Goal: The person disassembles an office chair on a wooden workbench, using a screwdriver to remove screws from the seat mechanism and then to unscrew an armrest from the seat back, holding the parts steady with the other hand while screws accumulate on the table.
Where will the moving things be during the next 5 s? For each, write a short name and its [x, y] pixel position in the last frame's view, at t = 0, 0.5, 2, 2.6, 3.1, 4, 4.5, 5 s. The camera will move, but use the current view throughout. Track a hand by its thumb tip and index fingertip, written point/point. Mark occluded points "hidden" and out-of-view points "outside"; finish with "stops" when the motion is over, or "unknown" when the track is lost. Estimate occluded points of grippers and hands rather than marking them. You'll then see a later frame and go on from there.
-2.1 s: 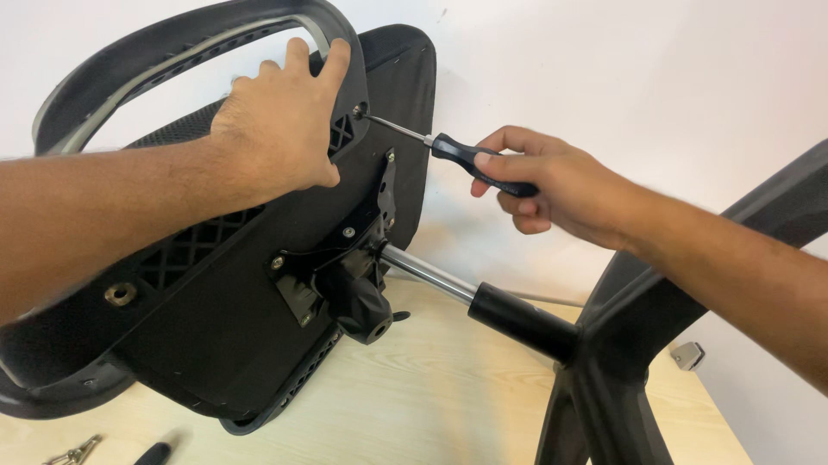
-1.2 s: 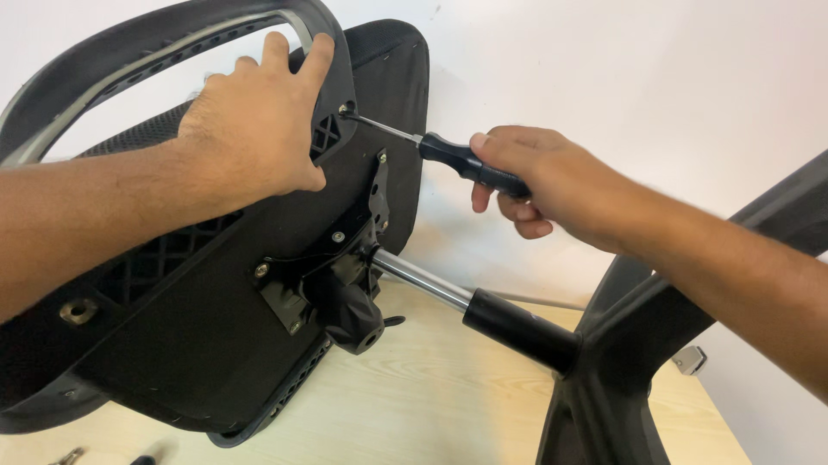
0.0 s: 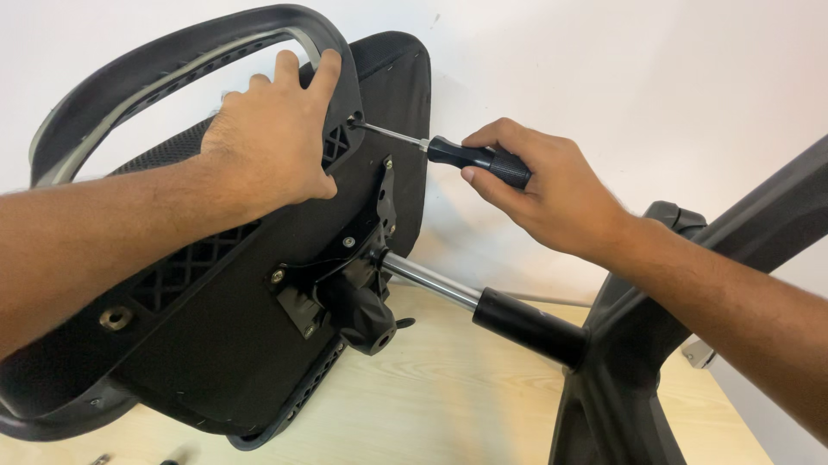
black-handled screwdriver: [446, 152] [447, 153] [431, 166] [440, 164] [437, 155] [439, 173] [443, 163] [436, 168]
right hand: [468, 175]/[466, 153] [468, 181]/[468, 155] [454, 169]/[441, 190] [455, 172]/[452, 187] [456, 172]/[449, 157] [460, 180]/[458, 198] [464, 169]/[454, 182] [454, 195]/[457, 174]

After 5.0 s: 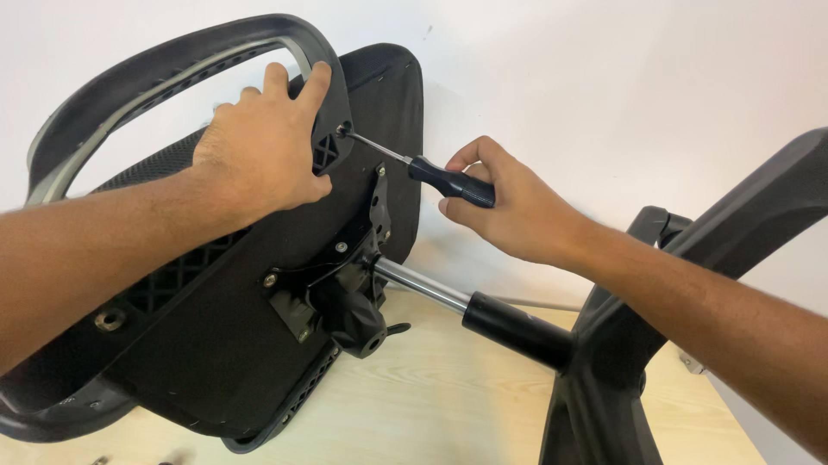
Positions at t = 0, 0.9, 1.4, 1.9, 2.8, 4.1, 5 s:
black-handled screwdriver: [427, 172] [426, 186] [417, 178] [427, 175] [421, 173] [416, 193] [427, 194]
right hand: [444, 198]/[447, 178] [452, 178]/[428, 205] [436, 194]/[436, 198] [455, 163]/[440, 191] [432, 197]/[443, 183] [426, 212]/[431, 219] [458, 187]/[426, 208]

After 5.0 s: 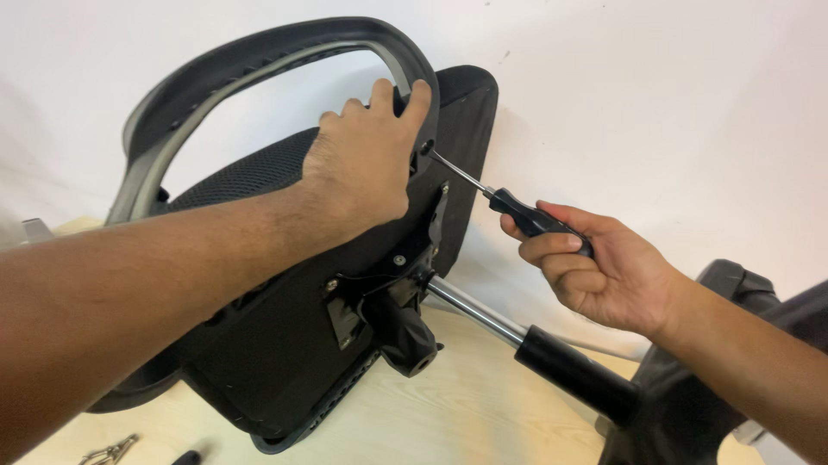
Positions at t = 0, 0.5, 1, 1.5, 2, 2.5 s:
black-handled screwdriver: [511, 207] [507, 197] [506, 199] [501, 192] stops
right hand: [544, 203]/[510, 221] [533, 215]/[522, 215] [534, 195]/[506, 220] [516, 212]/[508, 213] [537, 189]/[504, 215] [520, 196]/[500, 225]

